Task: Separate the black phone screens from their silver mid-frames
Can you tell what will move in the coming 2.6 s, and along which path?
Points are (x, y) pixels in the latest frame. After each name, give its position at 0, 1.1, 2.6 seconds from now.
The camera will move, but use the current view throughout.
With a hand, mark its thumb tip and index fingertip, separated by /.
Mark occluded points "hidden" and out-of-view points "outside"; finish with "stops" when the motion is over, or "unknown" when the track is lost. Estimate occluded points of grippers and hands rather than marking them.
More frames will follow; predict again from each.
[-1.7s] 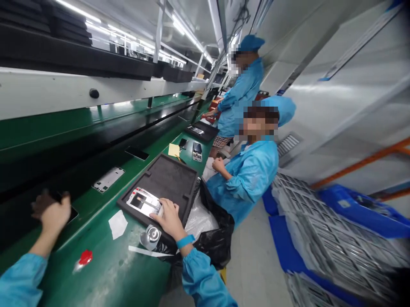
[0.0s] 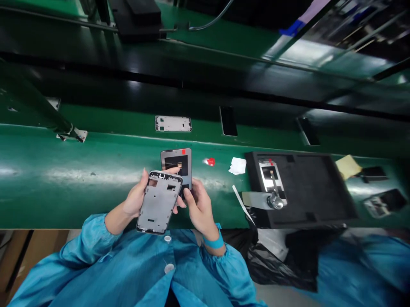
silver phone mid-frame: (159, 202) (162, 189) (180, 207)
black phone screen: (177, 169) (178, 153) (243, 175)
left hand: (145, 167)/(180, 168) (148, 146)/(181, 152) (145, 135)/(215, 149)
right hand: (187, 190)/(184, 182) (213, 157)/(215, 163) (236, 203)/(220, 179)

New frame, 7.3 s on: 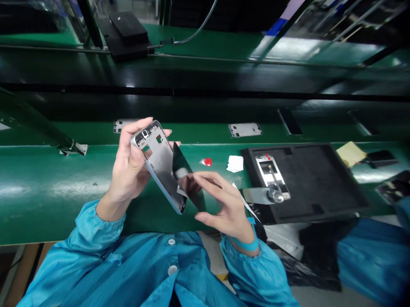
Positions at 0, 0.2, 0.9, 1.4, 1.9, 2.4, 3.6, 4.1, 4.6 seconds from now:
silver phone mid-frame: (160, 166) (169, 166) (167, 169) (181, 207) (165, 170) (173, 166) (248, 111) (257, 120) (257, 120)
black phone screen: (188, 179) (190, 160) (168, 167) (181, 207) (165, 170) (173, 166) (248, 111) (257, 120) (257, 120)
silver phone mid-frame: (245, 130) (245, 130) (245, 130) (245, 130) (245, 130) (245, 130) (245, 130) (245, 130) (383, 94)
black phone screen: (272, 176) (272, 176) (272, 176) (272, 176) (272, 176) (272, 176) (272, 176) (274, 171) (292, 168)
left hand: (134, 142)/(151, 123) (157, 146)/(163, 129) (146, 135)/(169, 136) (178, 161)/(198, 169) (133, 127)/(157, 127) (139, 124)/(162, 125) (233, 90)/(224, 91) (281, 125)/(278, 114) (279, 108)/(268, 86)
right hand: (193, 216)/(193, 176) (187, 201)/(186, 159) (169, 186)/(169, 160) (204, 171)/(191, 192) (184, 189)/(175, 211) (176, 193)/(168, 214) (275, 167)/(276, 167) (285, 168)/(280, 175) (307, 166)/(297, 176)

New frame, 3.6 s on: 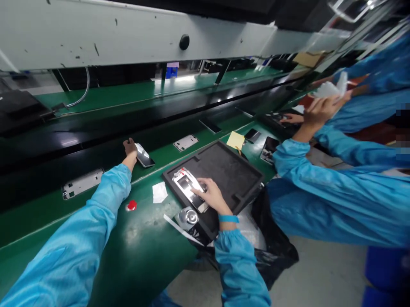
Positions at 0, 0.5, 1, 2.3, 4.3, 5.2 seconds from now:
silver phone mid-frame: (142, 155) (156, 159) stops
black phone screen: (142, 155) (156, 159) stops
silver phone mid-frame: (186, 142) (186, 142) (164, 141) (111, 288) (93, 301) outside
black phone screen: (190, 189) (194, 190) (202, 182) outside (56, 280) (82, 292)
left hand: (135, 137)/(132, 139) (186, 148)/(180, 140) (166, 143)/(153, 130) outside outside/(0, 304) unknown
right hand: (191, 188)/(196, 184) (199, 185)/(201, 190) (208, 177)/(211, 185) outside (56, 304)/(64, 300) outside/(85, 285)

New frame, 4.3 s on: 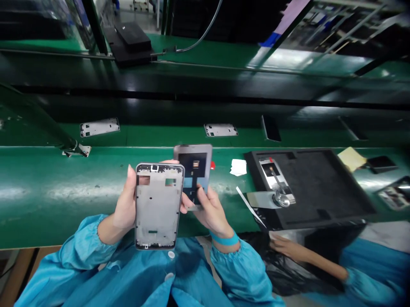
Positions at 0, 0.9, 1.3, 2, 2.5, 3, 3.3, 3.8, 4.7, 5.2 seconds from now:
silver phone mid-frame: (158, 206) (142, 218) (140, 179) (154, 174) (153, 175) (170, 177) (170, 177) (163, 178) (190, 212) (159, 203)
black phone screen: (193, 175) (237, 189) (208, 190) (184, 181) (181, 181) (174, 165) (169, 161) (162, 176) (186, 210) (160, 201)
left hand: (130, 160)/(185, 167) (110, 158)/(173, 162) (116, 128)/(144, 112) (131, 139)/(148, 126) (139, 136)/(146, 125) (169, 149)/(163, 135) (159, 145)/(153, 133) (142, 147)/(160, 142) (173, 171)/(195, 170) (98, 156)/(169, 156)
right hand: (198, 188)/(183, 191) (233, 218)/(214, 189) (204, 229)/(204, 191) (186, 222)/(187, 182) (183, 216)/(181, 180) (171, 198)/(175, 161) (165, 199)/(170, 159) (160, 193)/(163, 166) (202, 173)/(191, 191) (185, 236)/(170, 248)

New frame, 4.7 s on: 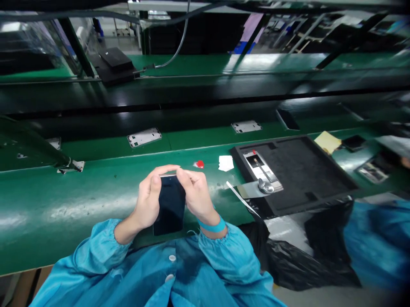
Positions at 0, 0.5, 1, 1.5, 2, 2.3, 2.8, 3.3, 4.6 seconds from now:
silver phone mid-frame: (169, 205) (149, 201) (150, 200) (156, 200) (218, 135) (229, 120) (246, 118) stops
black phone screen: (169, 205) (149, 201) (150, 200) (156, 200) (218, 135) (229, 120) (246, 118) stops
silver phone mid-frame: (246, 126) (246, 126) (246, 126) (246, 126) (246, 126) (246, 126) (246, 126) (247, 114) (172, 192)
black phone screen: (263, 171) (263, 171) (263, 171) (263, 171) (263, 171) (263, 171) (265, 166) (269, 165) (169, 159)
left hand: (154, 172)/(177, 170) (83, 166)/(144, 159) (115, 196)/(142, 164) (159, 174)/(155, 157) (186, 104)/(201, 112) (222, 98)/(219, 102) (266, 115)/(252, 100) (272, 115)/(265, 90) (172, 194)/(173, 163)
right hand: (180, 171)/(178, 190) (174, 232)/(166, 248) (168, 231)/(166, 242) (160, 236)/(155, 238) (287, 200)/(241, 196) (270, 164)/(272, 165) (272, 166)/(271, 170) (273, 165)/(277, 173) (180, 161)/(176, 153)

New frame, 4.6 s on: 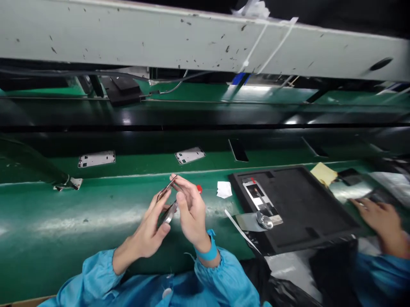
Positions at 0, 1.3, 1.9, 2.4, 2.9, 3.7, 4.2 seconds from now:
silver phone mid-frame: (169, 215) (160, 228) (160, 235) (166, 214) (156, 189) (160, 196) (156, 199)
black phone screen: (167, 188) (184, 185) (215, 195) (238, 207) (189, 213) (169, 190) (159, 199)
left hand: (169, 226)/(171, 191) (144, 175)/(181, 176) (131, 171)/(175, 176) (129, 170)/(165, 161) (122, 162)/(141, 151) (164, 177)/(158, 168) (144, 175)/(158, 166)
right hand: (178, 192)/(175, 181) (198, 201)/(182, 216) (221, 209)/(193, 200) (228, 243)/(213, 204) (196, 245)/(189, 210) (167, 225)/(168, 183) (156, 221)/(157, 192)

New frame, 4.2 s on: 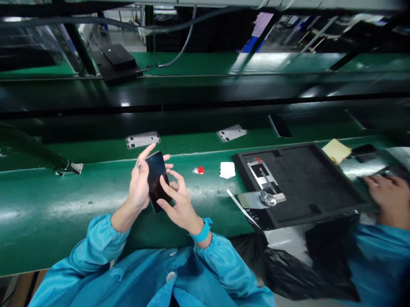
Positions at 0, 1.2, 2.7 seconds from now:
silver phone mid-frame: (158, 182) (155, 194) (165, 174)
black phone screen: (158, 180) (155, 194) (165, 174)
left hand: (141, 155)/(157, 147) (130, 151)/(155, 155) (132, 136)/(162, 133)
right hand: (157, 201)/(157, 174) (179, 187)/(166, 198) (185, 192)/(186, 211)

